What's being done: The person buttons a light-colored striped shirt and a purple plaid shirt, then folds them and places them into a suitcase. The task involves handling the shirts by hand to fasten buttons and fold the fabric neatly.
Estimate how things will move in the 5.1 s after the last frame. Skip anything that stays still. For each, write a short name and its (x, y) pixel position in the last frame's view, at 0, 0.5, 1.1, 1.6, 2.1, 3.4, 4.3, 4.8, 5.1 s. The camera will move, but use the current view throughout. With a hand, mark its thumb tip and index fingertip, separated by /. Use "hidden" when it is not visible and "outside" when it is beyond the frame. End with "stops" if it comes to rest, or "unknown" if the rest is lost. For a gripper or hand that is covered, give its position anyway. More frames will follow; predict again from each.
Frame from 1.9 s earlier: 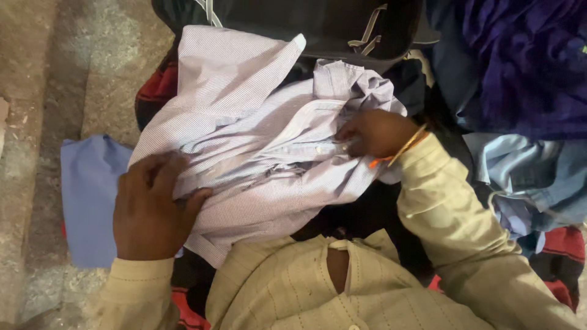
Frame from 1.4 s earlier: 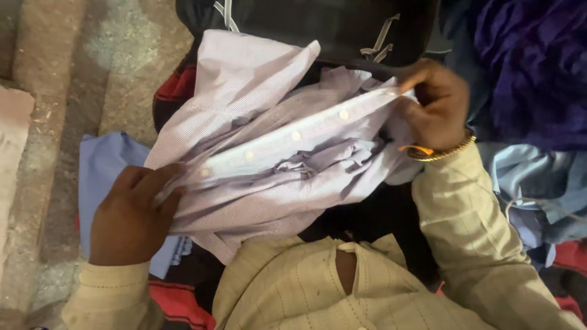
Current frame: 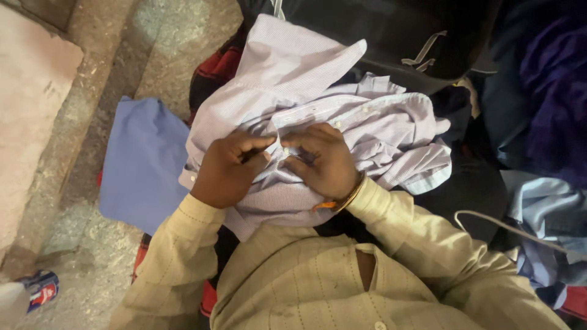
left hand: (266, 157)/(272, 139) (275, 133)/(270, 152) (291, 149)/(290, 144) (290, 156)/(294, 149) (292, 158)/(299, 150) (294, 159)/(293, 155) (292, 156)/(291, 147) (290, 161)/(293, 156) (289, 162)/(295, 159)
right hand: (285, 164)/(285, 142) (286, 166)/(288, 151) (303, 170)/(306, 159) (305, 164)/(306, 155) (305, 165)/(308, 157) (307, 157)/(306, 157) (306, 155)/(304, 152) (302, 167)/(303, 141) (303, 167)/(304, 156)

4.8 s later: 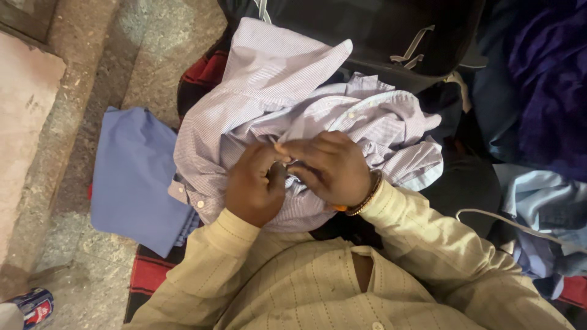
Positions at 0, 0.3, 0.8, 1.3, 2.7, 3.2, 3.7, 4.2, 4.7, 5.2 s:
light lavender striped shirt: (289, 128) (291, 128) (289, 134) (294, 133) (297, 130) (308, 126) stops
left hand: (281, 162)/(283, 157) (280, 163)/(285, 160) (265, 173)/(268, 172) (279, 169)/(267, 167) (282, 142)/(280, 138) (307, 141)/(306, 138) (309, 153)/(306, 148) stops
right hand: (293, 167)/(291, 141) (294, 167)/(295, 156) (305, 157)/(306, 146) (308, 162)/(313, 156) (305, 166)/(305, 156) (314, 157)/(315, 151) (316, 153)/(319, 147) (315, 156)/(318, 146) (315, 154)/(318, 146) (319, 154)/(316, 142)

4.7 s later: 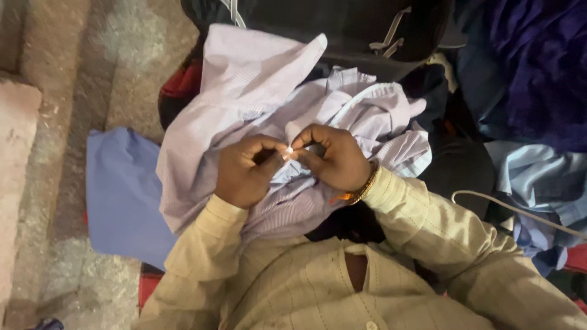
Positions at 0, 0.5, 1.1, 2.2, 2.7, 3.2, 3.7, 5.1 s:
light lavender striped shirt: (283, 128) (281, 131) (283, 125) (278, 126) (274, 129) (273, 136) (271, 137) (291, 152)
left hand: (286, 158)/(283, 150) (283, 155)/(286, 149) (280, 148)/(280, 139) (277, 147)/(274, 138) (278, 154)/(277, 148) (270, 164)/(267, 151) (256, 176)/(255, 168) (293, 132)/(294, 131)
right hand: (294, 157)/(296, 148) (300, 156)/(294, 145) (293, 152)/(289, 144) (289, 150)/(283, 149) (297, 151)/(292, 143) (300, 144)/(308, 127) (294, 173)/(292, 152) (309, 148)/(306, 140)

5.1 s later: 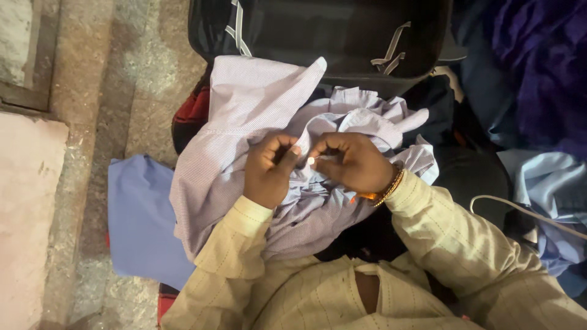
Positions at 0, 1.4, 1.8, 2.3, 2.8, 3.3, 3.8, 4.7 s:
light lavender striped shirt: (298, 170) (293, 135) (295, 132) (304, 135) (296, 135) (300, 138) (289, 156) (314, 155)
left hand: (299, 150)/(300, 148) (305, 158)/(306, 150) (303, 153)/(307, 147) (304, 153)/(303, 143) (300, 153)/(300, 148) (294, 151)/(295, 146) (295, 183)/(283, 184) (319, 166)/(310, 142)
right hand: (316, 165)/(312, 157) (313, 156)/(325, 118) (314, 160)/(315, 142) (314, 161)/(316, 149) (311, 161)/(312, 145) (309, 158)/(316, 134) (336, 140)/(333, 115) (380, 102)/(386, 93)

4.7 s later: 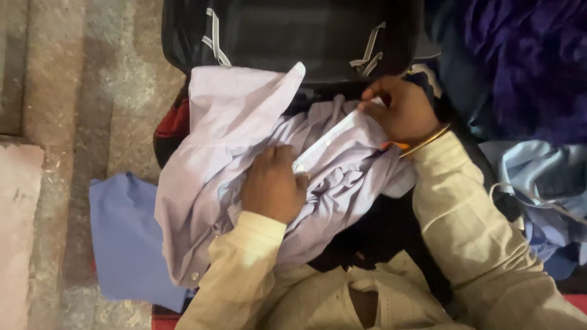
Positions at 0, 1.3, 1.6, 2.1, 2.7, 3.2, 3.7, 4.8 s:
light lavender striped shirt: (298, 165) (288, 162) (293, 178) (299, 178) (297, 177) (298, 178) (309, 181) (297, 174)
left hand: (304, 175)/(292, 152) (293, 178)/(276, 167) (279, 161)/(281, 155) (298, 151)/(297, 144) (295, 154)/(297, 151) (296, 156)/(302, 147) (303, 155)/(304, 144) (279, 143)/(281, 135)
right hand: (361, 104)/(366, 94) (299, 182)/(303, 170) (304, 177)/(305, 164) (309, 155)/(311, 147) (311, 157)/(311, 148) (309, 160)/(314, 120) (315, 155)/(318, 145) (311, 155)/(310, 137)

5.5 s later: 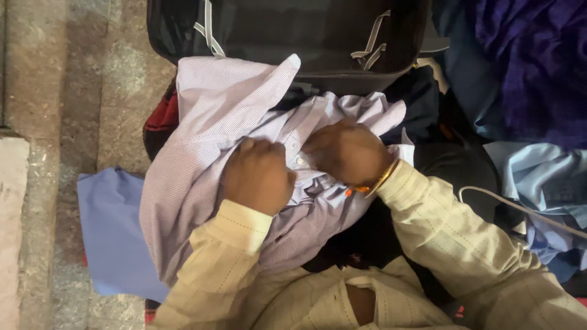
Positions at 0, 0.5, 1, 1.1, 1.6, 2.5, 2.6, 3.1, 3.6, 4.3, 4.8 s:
light lavender striped shirt: (295, 165) (303, 186) (303, 178) (305, 172) (303, 171) (303, 173) (303, 171) (308, 173) (310, 175) (305, 169) (286, 170)
left hand: (291, 172)/(279, 159) (296, 150)/(293, 138) (298, 144)/(290, 134) (296, 134)/(290, 129) (313, 138)/(310, 134) (315, 135)/(316, 128) (315, 134)/(316, 129) (311, 135)/(314, 127) (302, 132)/(305, 126) (298, 117)/(296, 102) (269, 102)/(263, 90)
right hand: (320, 164)/(313, 156) (311, 171)/(305, 157) (313, 149)/(313, 143) (315, 141)/(319, 135) (325, 133)/(325, 124) (323, 134)/(329, 109) (323, 134)/(329, 106) (320, 135)/(320, 124) (315, 141)/(320, 135) (320, 148)/(317, 116) (301, 168)/(301, 146)

